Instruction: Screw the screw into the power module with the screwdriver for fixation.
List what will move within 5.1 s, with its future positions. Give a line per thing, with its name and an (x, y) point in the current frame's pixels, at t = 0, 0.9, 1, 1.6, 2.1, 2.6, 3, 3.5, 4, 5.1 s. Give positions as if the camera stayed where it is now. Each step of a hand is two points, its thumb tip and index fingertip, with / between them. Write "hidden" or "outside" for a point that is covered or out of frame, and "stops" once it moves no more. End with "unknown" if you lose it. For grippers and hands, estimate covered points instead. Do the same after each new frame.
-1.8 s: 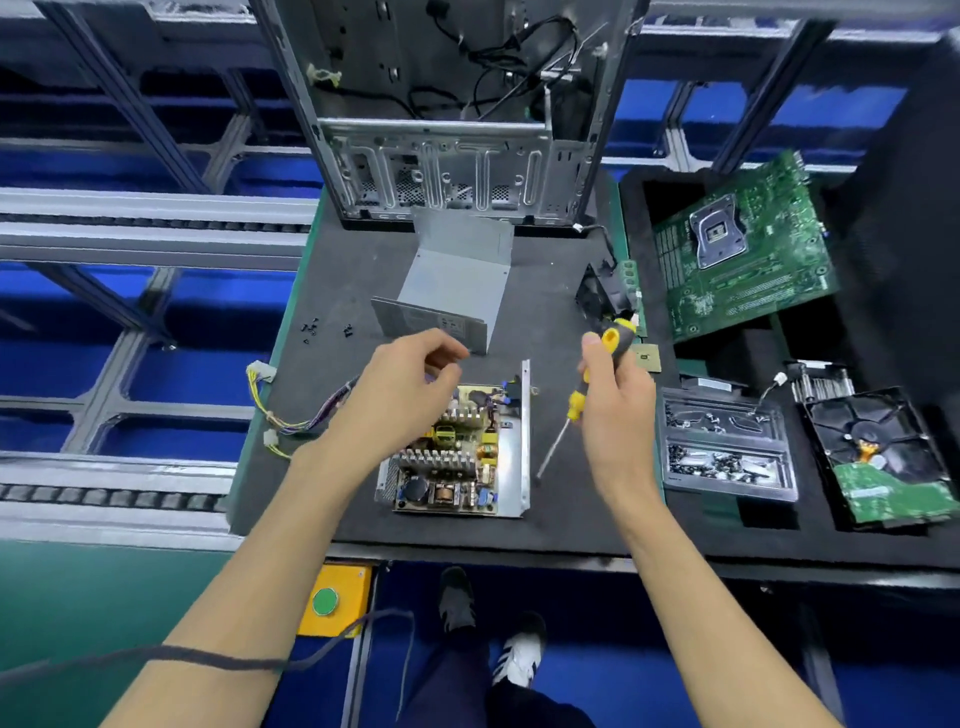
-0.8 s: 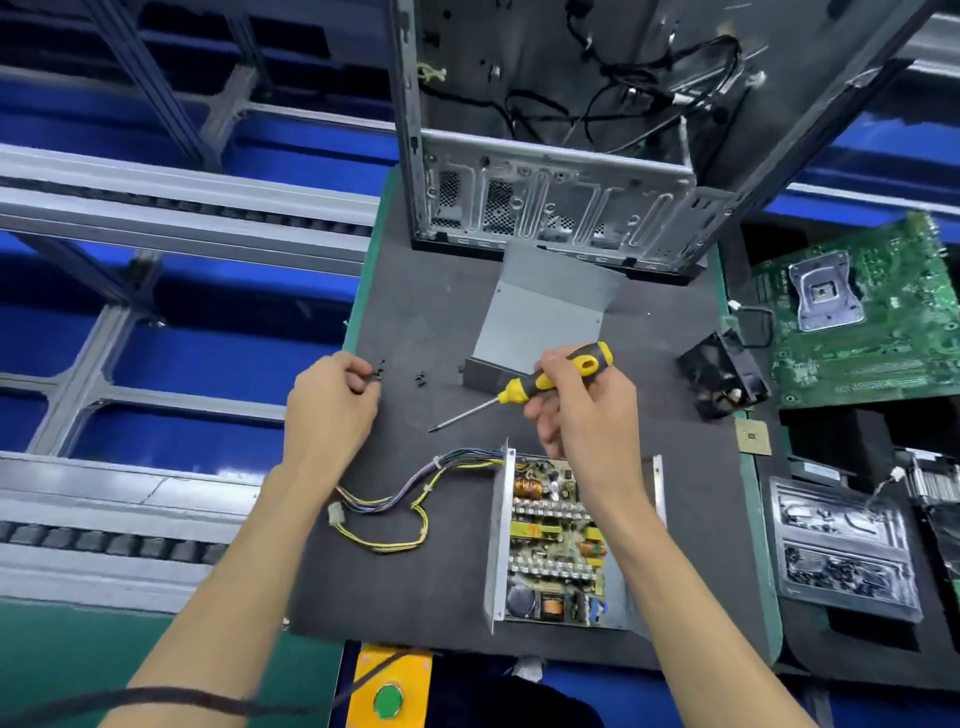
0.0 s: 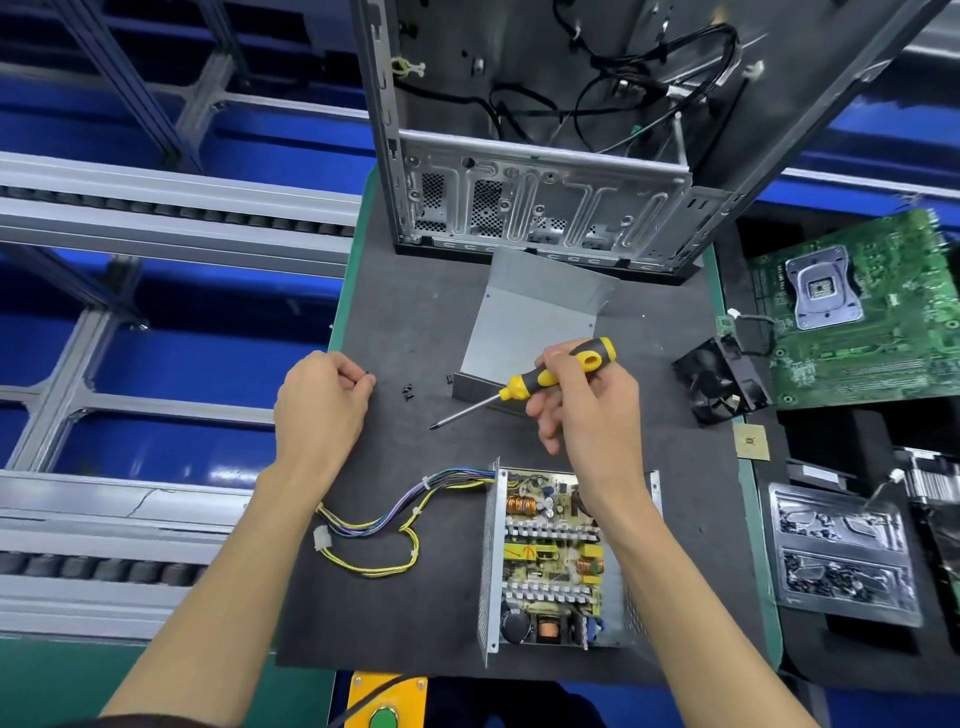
yellow and black screwdriver: (531, 383) (721, 402) (733, 409) (760, 418) (769, 430) (833, 455) (811, 448) (804, 456) (810, 450) (789, 542)
small black screw: hidden (578, 405) (588, 409) (626, 420) (661, 407) (714, 414) (697, 413) (691, 425) (698, 423) (703, 587)
left hand: (365, 375)/(362, 385) (573, 414)/(580, 400) (576, 418)/(587, 406) (619, 433)/(616, 412) (662, 425)/(648, 388) (611, 455)/(636, 453) (594, 454)/(620, 475) (588, 456)/(594, 456) (597, 492)/(591, 481) (625, 495)/(592, 509)
right hand: (549, 348)/(537, 370) (749, 373)/(735, 393) (760, 381)/(747, 402) (795, 393)/(771, 419) (787, 414)/(782, 433) (849, 443)/(859, 470) (822, 434)/(830, 459) (817, 437)/(825, 463) (827, 433)/(827, 457) (794, 495)/(800, 521)

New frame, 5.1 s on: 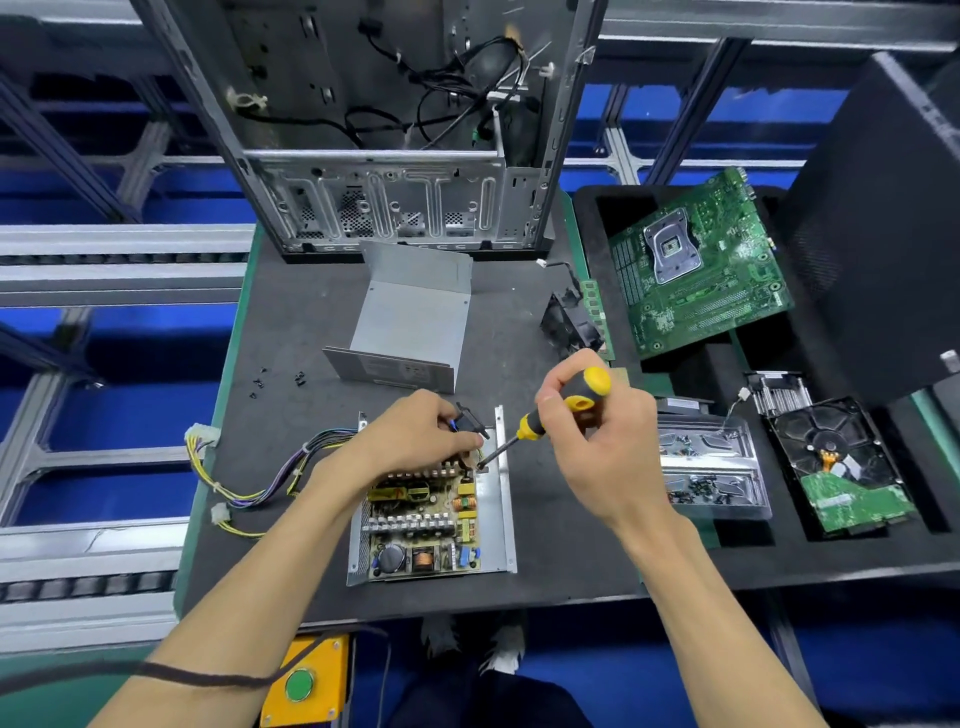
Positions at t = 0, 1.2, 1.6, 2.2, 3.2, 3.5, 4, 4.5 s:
yellow and black screwdriver: (543, 419) (506, 412) (503, 415) (496, 416) (486, 407) (487, 408) (481, 405) (471, 399)
small black screw: (480, 465) (462, 458) (464, 458) (466, 462) hidden hidden hidden hidden
left hand: (485, 435)/(458, 452) (476, 423)/(427, 432) (476, 423)/(426, 432) (470, 429)/(431, 431) (466, 424)/(450, 444) (467, 424)/(460, 437) (503, 417)/(470, 406) (488, 404)/(464, 403)
right hand: (541, 380)/(550, 401) (489, 401)/(502, 413) (488, 402)/(502, 415) (478, 413)/(492, 423) (466, 410)/(486, 418) (461, 411)/(501, 418) (460, 426)/(492, 414) (449, 430)/(475, 433)

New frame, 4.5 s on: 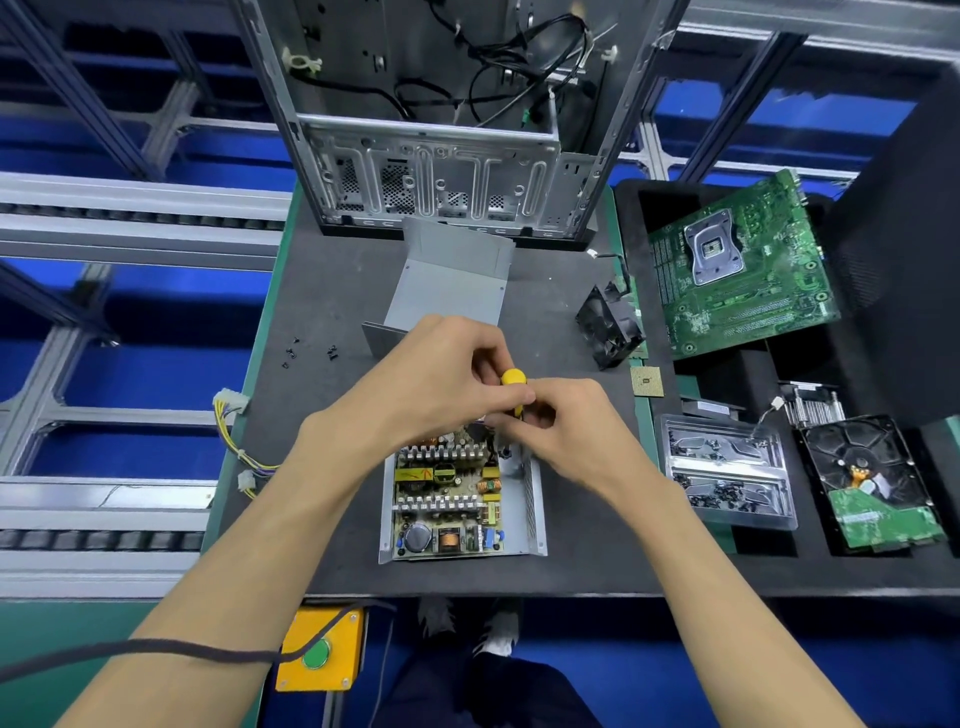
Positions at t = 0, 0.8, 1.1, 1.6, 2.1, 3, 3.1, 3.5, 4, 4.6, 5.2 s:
yellow and black screwdriver: (514, 386) (524, 399) (524, 402) (521, 400) (529, 400) (563, 402) (566, 404) (560, 408) (557, 417) (553, 412) (543, 421)
left hand: (535, 392)/(511, 389) (545, 405)/(556, 392) (517, 404)/(565, 390) (492, 374)/(522, 370) (459, 384)/(492, 387) (505, 411)/(514, 390) (509, 431)/(519, 402) (504, 433)/(509, 408) (508, 435)/(508, 413) (506, 422)/(503, 414) (498, 426)/(484, 424)
right hand: (488, 416)/(512, 420) (509, 428)/(533, 442) (513, 425)/(525, 425) (515, 417)/(514, 415) (525, 412)/(518, 409) (568, 395)/(555, 391) (568, 397)/(555, 394) (562, 404)/(550, 397) (561, 410)/(550, 407) (554, 410)/(543, 406) (547, 422)/(535, 414)

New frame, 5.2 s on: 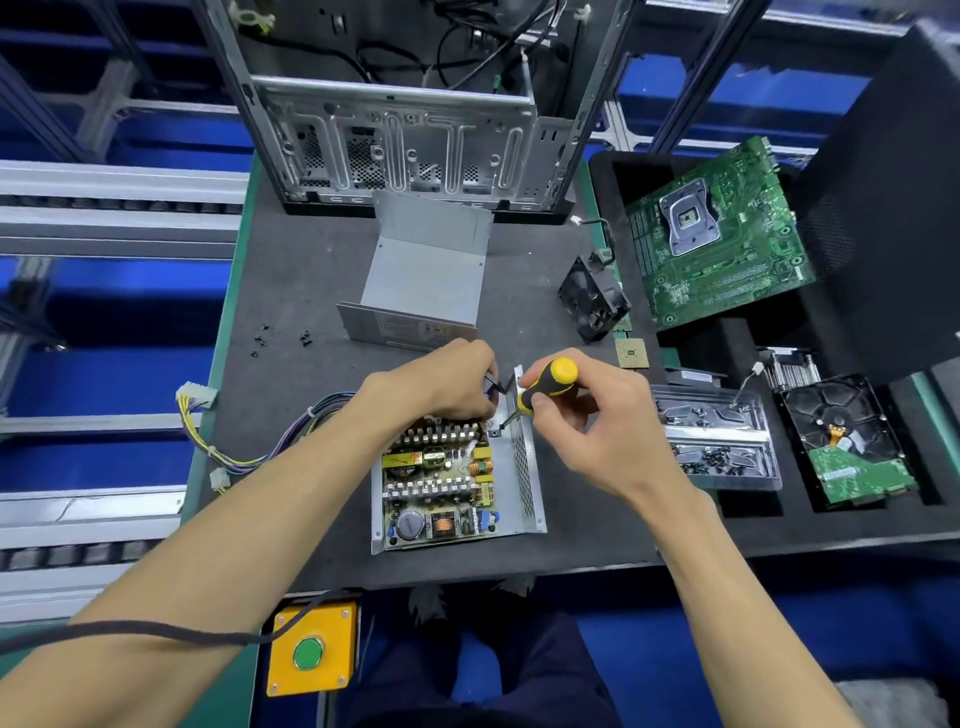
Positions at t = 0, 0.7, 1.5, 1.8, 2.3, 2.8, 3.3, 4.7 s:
yellow and black screwdriver: (537, 393) (534, 392) (525, 397) (523, 395) stops
left hand: (486, 405)/(471, 405) (493, 408)/(489, 412) (497, 407)/(484, 407) (497, 408)/(496, 414) (497, 406)/(488, 403) (496, 404)/(487, 401) (485, 402)/(482, 398) (534, 317)/(506, 341)
right hand: (541, 394)/(528, 387) (538, 395)/(525, 387) (529, 398)/(516, 391) (526, 397)/(511, 391) (525, 398)/(512, 392) (523, 402)/(508, 393) (518, 398)/(502, 388) (469, 398)/(539, 413)

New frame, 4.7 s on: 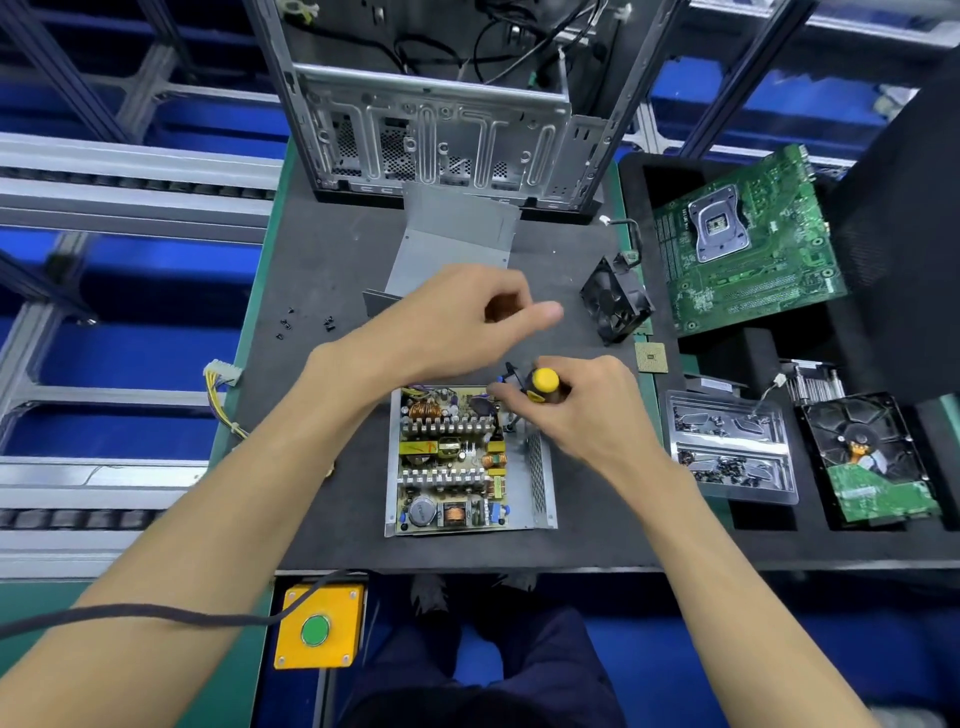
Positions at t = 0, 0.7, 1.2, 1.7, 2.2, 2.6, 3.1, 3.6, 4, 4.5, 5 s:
yellow and black screwdriver: (538, 386) (539, 370) (538, 372) (529, 367) (544, 380) (543, 374) (503, 313) (392, 283) (383, 279) (497, 252) (581, 300)
left hand: (558, 314)/(528, 336) (546, 383)/(561, 358) (554, 388)/(556, 367) (523, 383)/(554, 390) (555, 392)/(559, 373) (548, 382)/(560, 370) (411, 270)/(438, 275) (246, 331)/(268, 323) (273, 338)/(275, 338) (473, 317)/(467, 338) (554, 420)/(519, 387)
right hand: (488, 391)/(557, 410) (522, 395)/(535, 389) (511, 402)/(530, 381) (517, 395)/(531, 384) (527, 404)/(531, 400) (524, 396)/(531, 389) (511, 285)/(519, 306) (425, 294)/(403, 275) (393, 280)/(374, 277) (499, 262)/(477, 273) (580, 314)/(562, 327)

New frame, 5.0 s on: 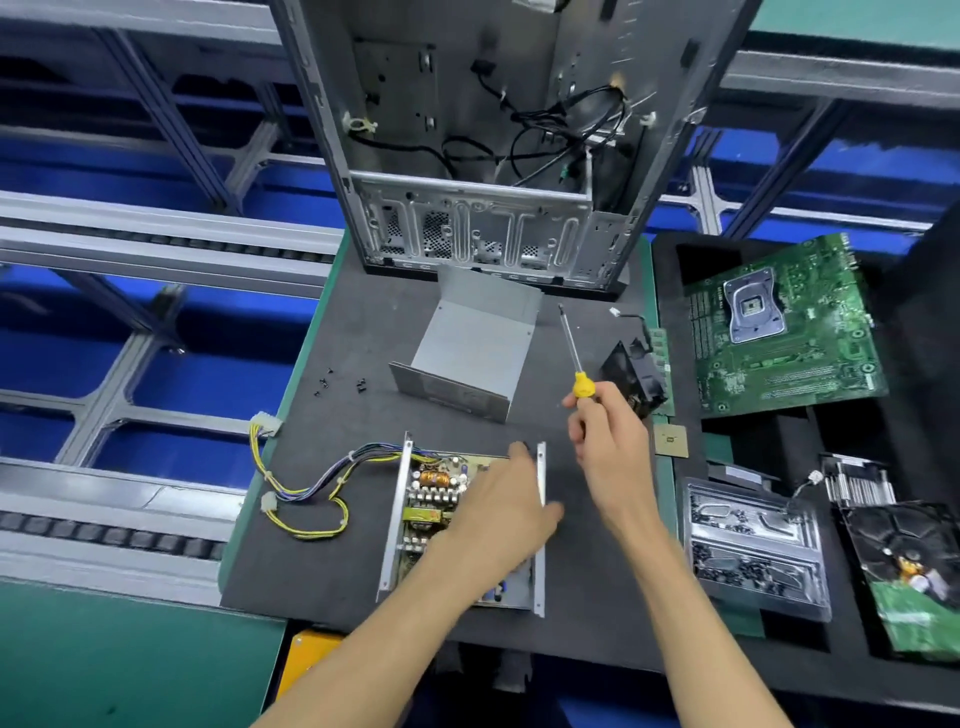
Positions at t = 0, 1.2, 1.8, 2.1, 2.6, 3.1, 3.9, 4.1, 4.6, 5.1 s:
yellow and black screwdriver: (585, 389) (525, 378) (527, 372) (528, 369) (491, 357) (458, 362) (443, 369) (446, 369) (460, 365) (468, 359)
open metal power module: (465, 525) (472, 509) (477, 494) (478, 495) (449, 499) (420, 494) (410, 495) (411, 498) (422, 487) (421, 484)
left hand: (556, 501)/(527, 463) (482, 462)/(502, 435) (486, 441)/(501, 442) (481, 448)/(500, 440) (446, 451)/(466, 432) (425, 434)/(439, 415) (413, 438)/(428, 437) (413, 439)/(430, 436) (422, 433)/(440, 438) (424, 431)/(448, 441)
right hand: (583, 402)/(566, 413) (507, 383)/(523, 410) (509, 376)/(522, 398) (510, 374)/(525, 400) (466, 364)/(480, 388) (424, 363)/(481, 401) (407, 381)/(465, 405) (412, 380)/(468, 411) (423, 376)/(472, 406) (428, 364)/(485, 403)

